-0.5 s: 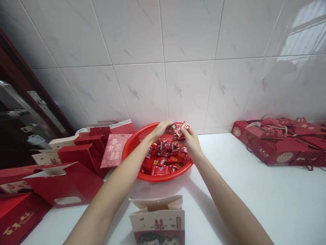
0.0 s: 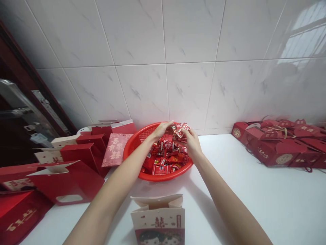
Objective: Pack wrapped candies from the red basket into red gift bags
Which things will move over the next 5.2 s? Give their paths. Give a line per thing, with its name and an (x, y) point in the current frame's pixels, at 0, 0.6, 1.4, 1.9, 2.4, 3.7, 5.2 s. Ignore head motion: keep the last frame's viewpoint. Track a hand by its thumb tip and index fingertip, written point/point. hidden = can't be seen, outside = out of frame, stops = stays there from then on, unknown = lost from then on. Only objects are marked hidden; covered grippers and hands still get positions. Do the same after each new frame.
left hand: (177, 120)/(176, 129) (174, 135)/(174, 139) (168, 157)/(171, 154) (166, 144)/(167, 145) (161, 150)/(162, 148) (174, 126)/(172, 123) (178, 128)/(177, 126)
right hand: (181, 128)/(180, 127) (187, 126)/(187, 129) (187, 127)/(186, 129) (187, 127)/(187, 130) (187, 127)/(186, 129) (188, 127)/(187, 127) (182, 127)/(183, 128)

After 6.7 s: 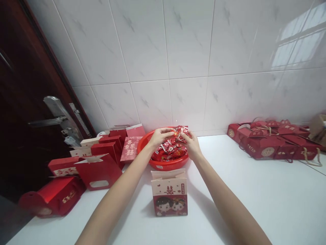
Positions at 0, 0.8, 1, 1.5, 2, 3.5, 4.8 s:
bunch of red wrapped candies: (180, 133) (175, 136) (174, 138) (170, 140) (177, 136) (180, 165) (177, 180)
cartoon couple gift bag: (170, 195) (170, 195) (170, 195) (170, 195) (170, 195) (177, 191) (178, 195)
left hand: (177, 133)/(174, 131) (171, 137)/(168, 131) (168, 141)/(164, 135) (163, 141)/(160, 135) (158, 181)/(162, 180) (169, 185)/(174, 159) (175, 192)/(182, 162)
right hand: (180, 132)/(183, 132) (173, 141)/(172, 133) (172, 145)/(169, 138) (167, 148)/(165, 140) (175, 142)/(172, 137) (180, 175)/(187, 167) (184, 182)/(172, 180)

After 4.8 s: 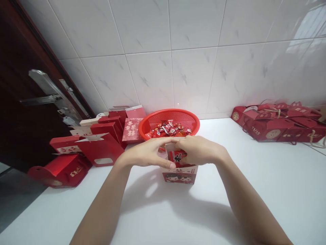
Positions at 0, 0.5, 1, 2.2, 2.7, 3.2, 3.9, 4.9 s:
bunch of red wrapped candies: (179, 157) (184, 170) (187, 164) (181, 147) (180, 148) (180, 148) (176, 157) hidden
cartoon couple gift bag: (180, 171) (183, 186) (180, 176) (180, 175) (177, 175) (176, 173) (177, 177) (173, 164)
left hand: (178, 167)/(185, 140) (185, 187)/(185, 170) (185, 175)/(186, 162) (180, 162)/(181, 156) (176, 152)/(178, 145) (175, 161)/(181, 155) (172, 172)/(179, 158) (172, 149)/(180, 145)
right hand: (186, 159)/(173, 158) (193, 170)/(199, 179) (198, 160)/(198, 168) (187, 148)/(184, 151) (184, 151)/(180, 151) (185, 151)/(184, 152) (190, 150)/(185, 155) (183, 151)/(186, 148)

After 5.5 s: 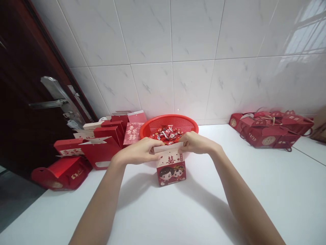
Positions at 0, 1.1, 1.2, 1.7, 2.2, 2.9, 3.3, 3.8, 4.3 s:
cartoon couple gift bag: (171, 165) (175, 146) (175, 147) (172, 148) (171, 146) (171, 150) (170, 149) (173, 161) (173, 160)
left hand: (162, 157)/(157, 156) (170, 132)/(171, 130) (169, 131)/(171, 130) (164, 130)/(170, 126) (163, 127)/(166, 127) (163, 125)/(164, 130) (163, 125)/(162, 134) (161, 130)/(164, 120) (162, 131)/(165, 126)
right hand: (182, 150)/(187, 151) (187, 131)/(187, 134) (187, 130)/(185, 132) (187, 127)/(185, 133) (184, 131)/(187, 133) (181, 129)/(190, 133) (181, 132)/(189, 131) (184, 129)/(179, 126) (185, 133)/(179, 130)

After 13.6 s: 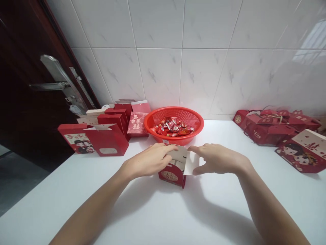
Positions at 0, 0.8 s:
left hand: (169, 157)/(178, 151) (175, 187)/(179, 151)

